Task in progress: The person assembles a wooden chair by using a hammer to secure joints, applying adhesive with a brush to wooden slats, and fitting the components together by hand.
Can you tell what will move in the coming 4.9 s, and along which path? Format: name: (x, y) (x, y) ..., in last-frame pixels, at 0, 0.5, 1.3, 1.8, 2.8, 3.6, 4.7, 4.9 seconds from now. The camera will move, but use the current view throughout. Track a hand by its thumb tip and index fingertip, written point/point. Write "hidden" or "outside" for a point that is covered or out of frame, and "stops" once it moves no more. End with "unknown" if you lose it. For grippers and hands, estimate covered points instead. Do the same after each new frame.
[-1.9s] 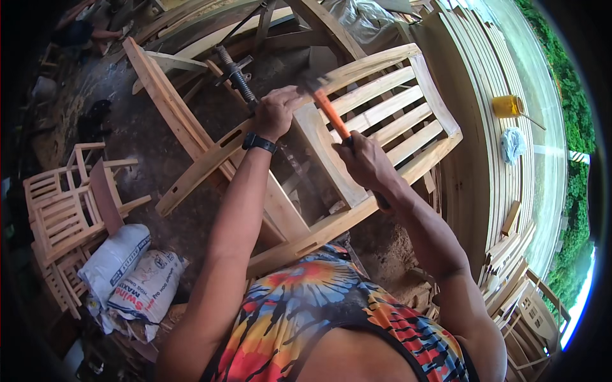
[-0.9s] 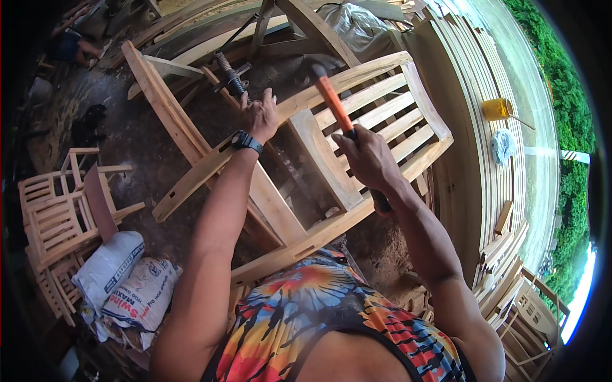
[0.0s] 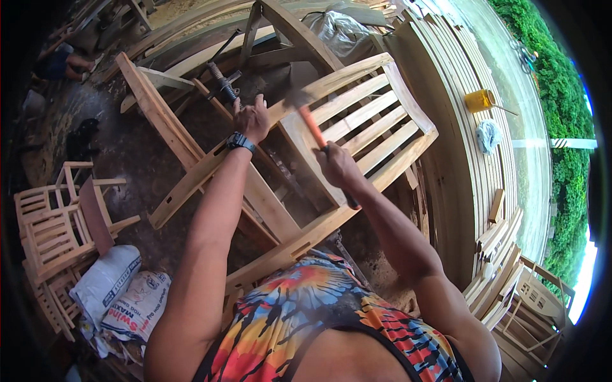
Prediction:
orange and black claw hammer: (318, 138) (351, 125) (381, 142) (381, 142) (381, 142) (381, 142) (392, 241) (385, 241)
slatted wooden chair back frame: (308, 160) (309, 160) (253, 154) (243, 163) (249, 158) (313, 160) stops
left hand: (264, 104)/(261, 96) (261, 104)/(260, 98) (233, 99)/(230, 98) (225, 104)/(221, 104) (231, 99)/(228, 99) (347, 197)/(344, 190) (343, 197)/(342, 195) (345, 198)/(345, 196)
right hand: (318, 150)/(326, 154) (347, 142)/(358, 147) (483, 144)/(482, 139) (483, 132)/(483, 129) (495, 140)/(497, 140) (390, 185)/(400, 165) (385, 260)/(389, 257) (378, 259)/(383, 258)

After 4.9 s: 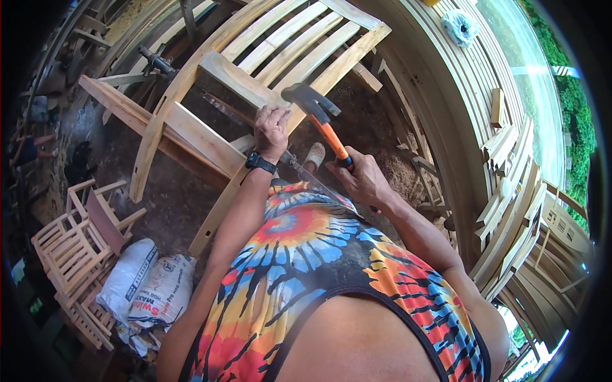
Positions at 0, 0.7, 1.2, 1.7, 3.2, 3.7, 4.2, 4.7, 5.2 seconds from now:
orange and black claw hammer: (335, 143) (367, 144) (344, 143) (328, 139) (382, 104) (473, 101) stops
long metal bar clamp: (292, 162) (292, 162) (292, 162) (292, 162) (292, 162) (292, 162) (281, 150) (242, 120) (254, 122)
left hand: (288, 114)/(287, 111) (289, 127)/(267, 120) (289, 137)/(273, 131) (286, 136)/(273, 131) (285, 133)/(266, 130) (261, 137)/(257, 143) (165, 79)/(156, 83) (139, 59)/(151, 59) (152, 61)/(163, 62)
right hand: (329, 166)/(341, 167) (335, 164)/(348, 170) (329, 162)/(344, 168) (330, 163)/(341, 162) (377, 125)/(385, 130) (464, 111)/(471, 107) (324, 199)/(324, 178) (320, 190)/(326, 184) (338, 204)/(344, 202)

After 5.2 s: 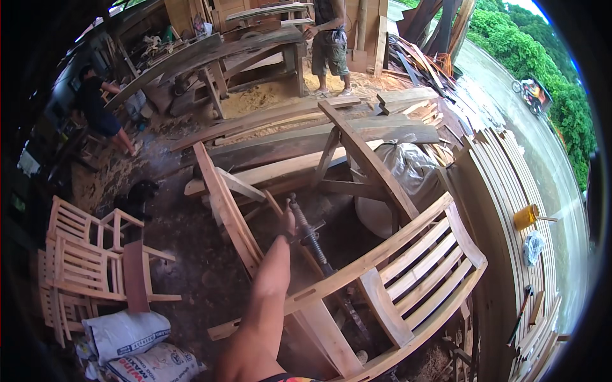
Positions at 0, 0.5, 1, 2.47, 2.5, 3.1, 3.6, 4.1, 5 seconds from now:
long metal bar clamp: (350, 308) (356, 327) (354, 330) outside outside outside outside outside hidden
left hand: (285, 199)/(295, 207) (299, 193)/(294, 204) (294, 200)/(282, 198) (299, 228)/(297, 226) (300, 230)/(296, 228) (252, 304)/(246, 296) (318, 364)/(308, 356) (315, 375)/(306, 368) (328, 311)/(312, 307)
right hand: outside outside outside outside outside outside outside outside (439, 297)/(432, 299)

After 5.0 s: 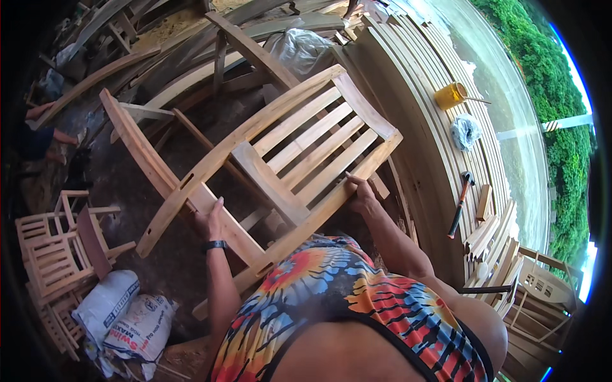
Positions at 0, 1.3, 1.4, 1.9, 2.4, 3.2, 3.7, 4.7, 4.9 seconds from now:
slatted wooden chair back frame: (270, 183) (243, 150) (242, 150) (244, 153) (238, 154) (238, 154) (238, 154) (246, 149) (246, 151)
wooden sawhorse: (172, 186) (172, 186) (172, 186) (172, 186) (172, 186) (175, 205) (166, 199) (156, 229) (156, 229)
wooden sawhorse: (311, 103) (311, 103) (311, 103) (311, 103) (308, 106) (316, 107) (311, 109) (296, 113) (296, 113)
left hand: (221, 197)/(210, 198) (194, 167)/(187, 172) (193, 167)/(187, 173) (195, 174)/(190, 181) (203, 227)/(189, 227) (252, 268)/(233, 271) (232, 278)/(211, 282) (166, 258)/(173, 259) (165, 259)/(175, 258)
right hand: (348, 174)/(343, 178) (323, 145)/(320, 152) (323, 146)/(320, 152) (324, 149)/(320, 154) (371, 199)/(376, 186) (370, 193)/(371, 188) (364, 213)/(365, 208) (317, 156)/(316, 157) (321, 159)/(322, 163)

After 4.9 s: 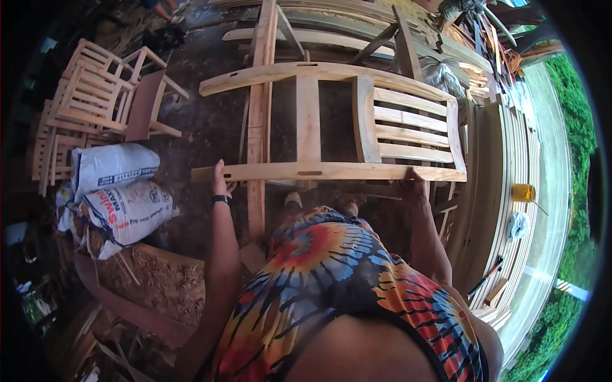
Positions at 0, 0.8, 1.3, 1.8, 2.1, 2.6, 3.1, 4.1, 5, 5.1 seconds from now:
slatted wooden chair back frame: (364, 120) (346, 115) (345, 111) (357, 114) stops
flat wooden glue stick: (539, 206) (539, 206) (539, 206) (539, 206) (539, 206) (539, 189) (550, 229) (485, 369) (477, 355) (481, 351)
left hand: (221, 159)/(227, 166) (191, 172)/(194, 175) (272, 80)/(254, 70) (441, 219)/(443, 201) (446, 232)/(449, 215) (399, 227)/(393, 213) (426, 219)/(424, 206) (474, 302)/(476, 297) (473, 316)/(473, 308) (479, 312)/(480, 304)
right hand: (411, 168)/(410, 172) (409, 199)/(402, 201) (414, 295)/(420, 298) (487, 265)/(488, 263) (529, 202)/(533, 205) (539, 185)/(535, 185) (552, 235)/(550, 231) (466, 371)/(478, 370) (466, 354)/(470, 352) (469, 352)/(473, 349)

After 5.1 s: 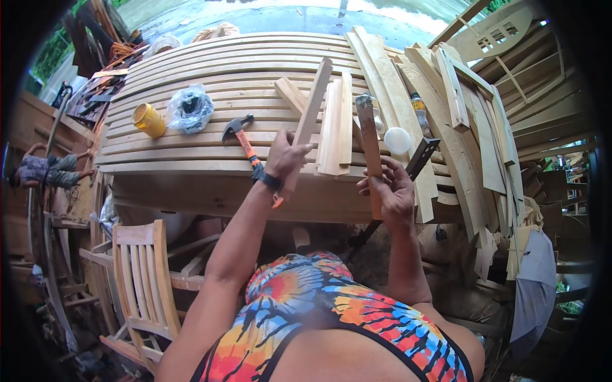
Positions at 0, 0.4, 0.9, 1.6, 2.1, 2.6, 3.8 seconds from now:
flat wooden glue stick: (371, 155) (254, 165) (159, 328) outside outside (144, 380) outside
short wooden slat with tenon: (306, 126) (200, 222) (150, 357) outside outside outside outside
left hand: (311, 147)/(301, 143) (213, 249)/(217, 238) (156, 366)/(149, 353) outside outside outside outside
right hand: (376, 176)/(376, 158) (290, 174)/(279, 158) (188, 308)/(175, 300) (183, 364)/(169, 366) (168, 368)/(161, 371) (158, 361)/(149, 364) (154, 378)/(149, 378)

